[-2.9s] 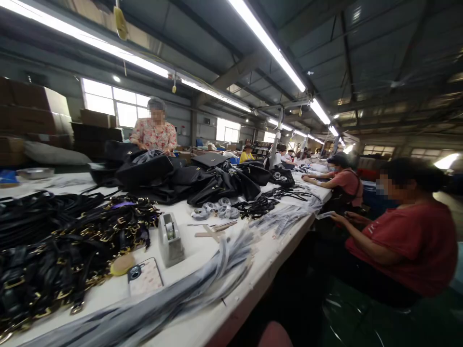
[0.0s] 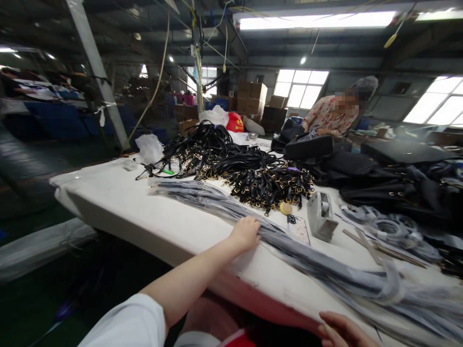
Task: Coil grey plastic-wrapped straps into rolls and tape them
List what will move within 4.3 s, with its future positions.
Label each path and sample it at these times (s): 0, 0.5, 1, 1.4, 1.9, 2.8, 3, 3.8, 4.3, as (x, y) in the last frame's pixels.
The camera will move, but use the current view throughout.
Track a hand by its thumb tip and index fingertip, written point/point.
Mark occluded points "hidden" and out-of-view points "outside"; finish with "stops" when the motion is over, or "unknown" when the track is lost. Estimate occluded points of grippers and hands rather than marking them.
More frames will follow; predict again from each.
grey plastic-wrapped strap: hidden hidden (264, 263) (328, 344) (306, 329) (321, 342) (329, 346) (330, 336) (312, 334)
left hand: (260, 235)/(259, 231) (259, 234)/(263, 232) (281, 272)/(270, 278) (325, 297)/(352, 338) (309, 267)/(313, 282) (305, 266)/(307, 278) (313, 277)/(316, 289) (351, 335)/(361, 338) (316, 301)/(308, 320)

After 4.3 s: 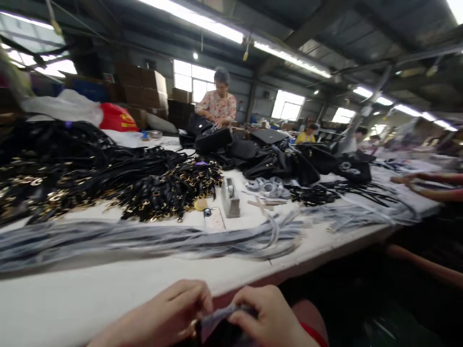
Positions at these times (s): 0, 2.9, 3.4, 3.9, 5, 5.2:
grey plastic-wrapped strap: (221, 318) (234, 286) (205, 276) (216, 283) (226, 346) (229, 341)
right hand: (234, 318)/(232, 314) (250, 289)/(248, 283) (208, 314)/(203, 309) (232, 331)/(228, 317) unknown

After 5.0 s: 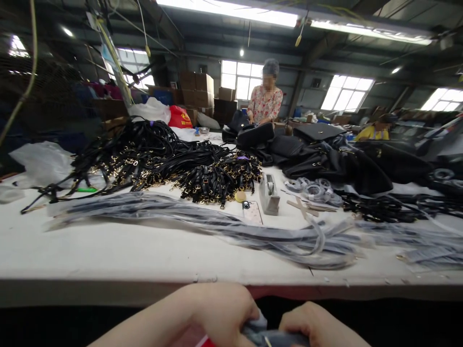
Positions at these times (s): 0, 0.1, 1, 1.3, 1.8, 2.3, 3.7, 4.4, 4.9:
grey plastic-wrapped strap: (264, 334) (267, 330) (270, 292) (269, 287) (257, 264) (266, 274) (269, 314) (237, 253) (239, 253)
left hand: outside/(243, 340) outside/(246, 344) (271, 270)/(270, 260) (270, 266)/(268, 265) (255, 246)/(254, 244) (253, 257)/(256, 246) (273, 281)/(282, 292) (234, 242)/(237, 248) (235, 240)/(238, 248)

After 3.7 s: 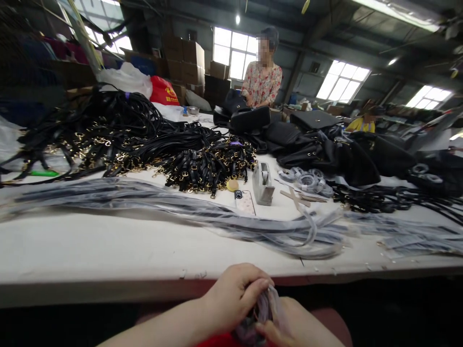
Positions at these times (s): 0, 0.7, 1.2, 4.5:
grey plastic-wrapped strap: (262, 313) (229, 248) (231, 248) hidden
white paper strip: hidden hidden (290, 198) (280, 208)
left hand: (268, 280)/(276, 289) (226, 237)/(229, 242) (226, 234)/(229, 241) unknown
right hand: (258, 327)/(251, 327) (292, 202)/(294, 201) (296, 200)/(299, 204) (287, 211)/(286, 211)

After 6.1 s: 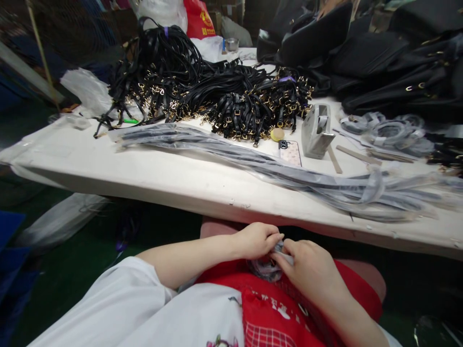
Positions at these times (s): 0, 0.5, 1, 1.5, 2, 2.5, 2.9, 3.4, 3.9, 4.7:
grey plastic-wrapped strap: (268, 264) (274, 268) (289, 258) (274, 264) (277, 267) (273, 264) (272, 261) (272, 259) (273, 258) (283, 239)
white paper strip: (284, 254) (286, 241) (293, 245) (285, 235) (284, 242) (280, 242) (279, 242) (282, 244) (282, 241) (286, 227)
left hand: (285, 237)/(277, 249) (289, 249)/(276, 260) (290, 253)/(288, 260) (285, 243)/(282, 242) (286, 250)/(281, 238) (280, 257)/(279, 247) (281, 253)/(283, 249) (280, 244)/(294, 242) (292, 235)/(293, 245) (289, 225)/(300, 220)
right hand: (279, 253)/(286, 262) (289, 231)/(291, 241) (284, 238)/(286, 248) (287, 239)/(280, 245) (281, 247)/(285, 250) (281, 243)/(284, 251) (283, 240)/(281, 247) (279, 248)/(278, 240) (282, 246)/(279, 239) (299, 234)/(293, 224)

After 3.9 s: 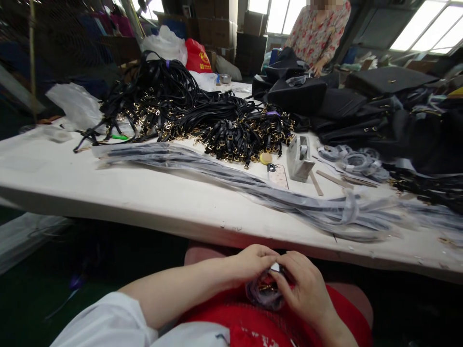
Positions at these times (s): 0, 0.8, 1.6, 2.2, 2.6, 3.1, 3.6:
grey plastic-wrapped strap: (267, 287) (277, 264) (276, 244) (279, 228) (276, 230) (281, 228) (290, 230)
white paper strip: (275, 267) (278, 251) (270, 240) (278, 221) (274, 223) (278, 225) (286, 236)
piece of clear tape: hidden hidden (307, 154) (295, 210) (276, 226) hidden hidden
left hand: (285, 259)/(285, 270) (282, 249)/(292, 244) (273, 236)/(275, 234) (278, 219)/(283, 213) (273, 218)/(279, 212) (276, 222)/(286, 214) (275, 237)/(283, 218)
right hand: (275, 273)/(272, 264) (291, 259)/(285, 248) (307, 153)/(307, 159) (303, 201)/(304, 208) (277, 228)/(282, 242) (273, 227)/(269, 234) (298, 234)/(283, 231)

